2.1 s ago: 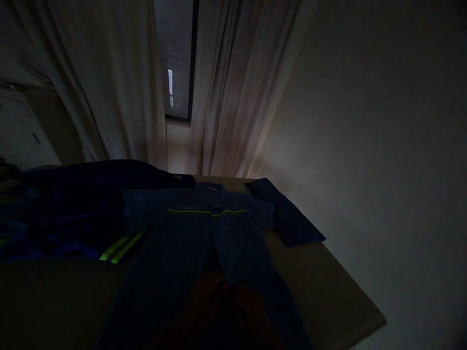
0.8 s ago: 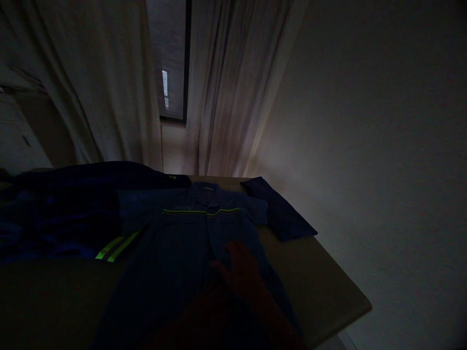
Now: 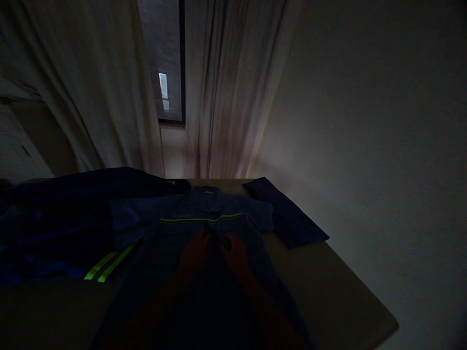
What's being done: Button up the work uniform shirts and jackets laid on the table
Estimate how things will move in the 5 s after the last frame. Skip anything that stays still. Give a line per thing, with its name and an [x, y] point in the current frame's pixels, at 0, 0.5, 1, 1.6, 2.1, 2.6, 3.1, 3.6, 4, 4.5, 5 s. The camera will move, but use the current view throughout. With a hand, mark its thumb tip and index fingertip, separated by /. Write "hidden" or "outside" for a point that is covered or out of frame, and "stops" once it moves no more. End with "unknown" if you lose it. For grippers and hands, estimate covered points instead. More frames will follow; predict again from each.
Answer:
right hand: [220, 240]/[220, 237] [216, 242]/[213, 240] stops

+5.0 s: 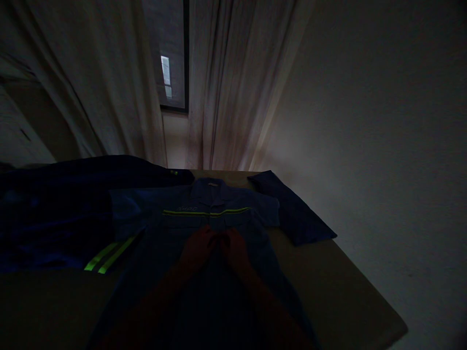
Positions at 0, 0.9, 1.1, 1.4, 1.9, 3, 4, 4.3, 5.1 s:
left hand: [215, 238]/[219, 238] [213, 234]/[215, 236] [213, 233]/[215, 235] [213, 234]/[216, 237] [214, 236]/[217, 237] [215, 231]/[216, 232] [213, 237]/[218, 234] [210, 229]/[215, 227] [214, 248]/[218, 245]

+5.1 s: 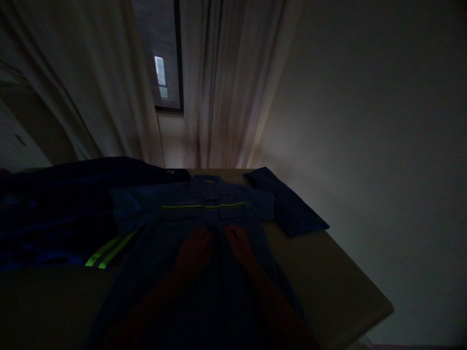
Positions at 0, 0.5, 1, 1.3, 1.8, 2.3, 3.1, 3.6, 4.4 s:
left hand: [209, 242]/[213, 240] [218, 260]/[217, 257] [211, 259]/[217, 258] [212, 261]/[215, 260] [211, 261]/[215, 262] stops
right hand: [225, 230]/[220, 233] [221, 246]/[220, 249] [223, 266]/[223, 260] [227, 260]/[226, 260] [219, 261]/[218, 259] [222, 261]/[220, 260] stops

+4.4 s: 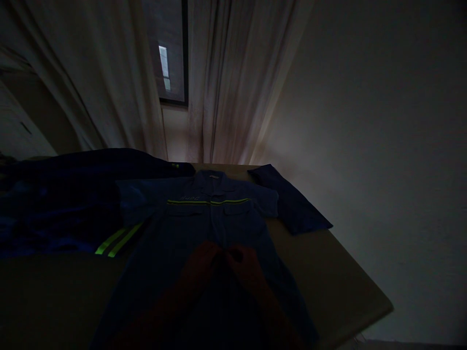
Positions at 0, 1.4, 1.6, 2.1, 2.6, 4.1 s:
left hand: [219, 256]/[222, 258] [220, 251]/[219, 256] [219, 251]/[219, 255] [219, 247]/[218, 252] [218, 249]/[216, 252] [214, 313]/[227, 310]
right hand: [227, 253]/[225, 257] [226, 257]/[225, 257] [226, 257]/[224, 256] [228, 253]/[224, 255] [224, 253]/[225, 252] [230, 312]/[228, 308]

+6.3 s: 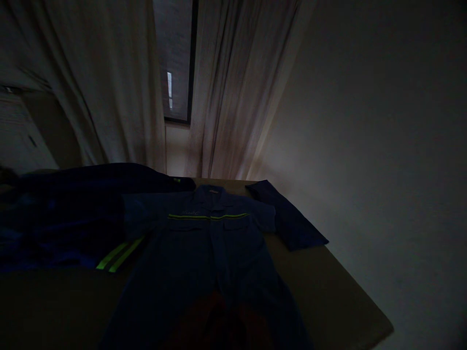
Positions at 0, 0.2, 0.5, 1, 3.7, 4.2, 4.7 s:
right hand: [227, 329]/[228, 324] [228, 328]/[229, 322] [228, 331]/[230, 325] [228, 329]/[229, 325] [233, 319]/[228, 311] [233, 315]/[227, 303] [232, 312]/[226, 304]

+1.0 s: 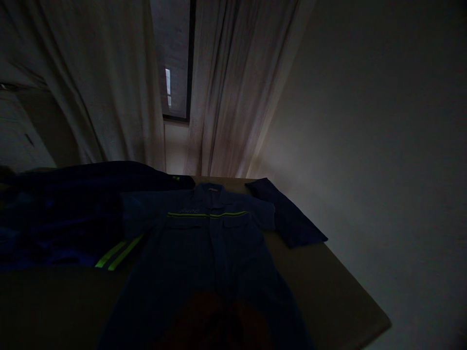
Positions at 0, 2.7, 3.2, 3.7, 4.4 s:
right hand: [228, 325]/[229, 321] [233, 315]/[228, 307] [233, 312]/[227, 300] [232, 309]/[226, 300] [231, 306]/[227, 300]

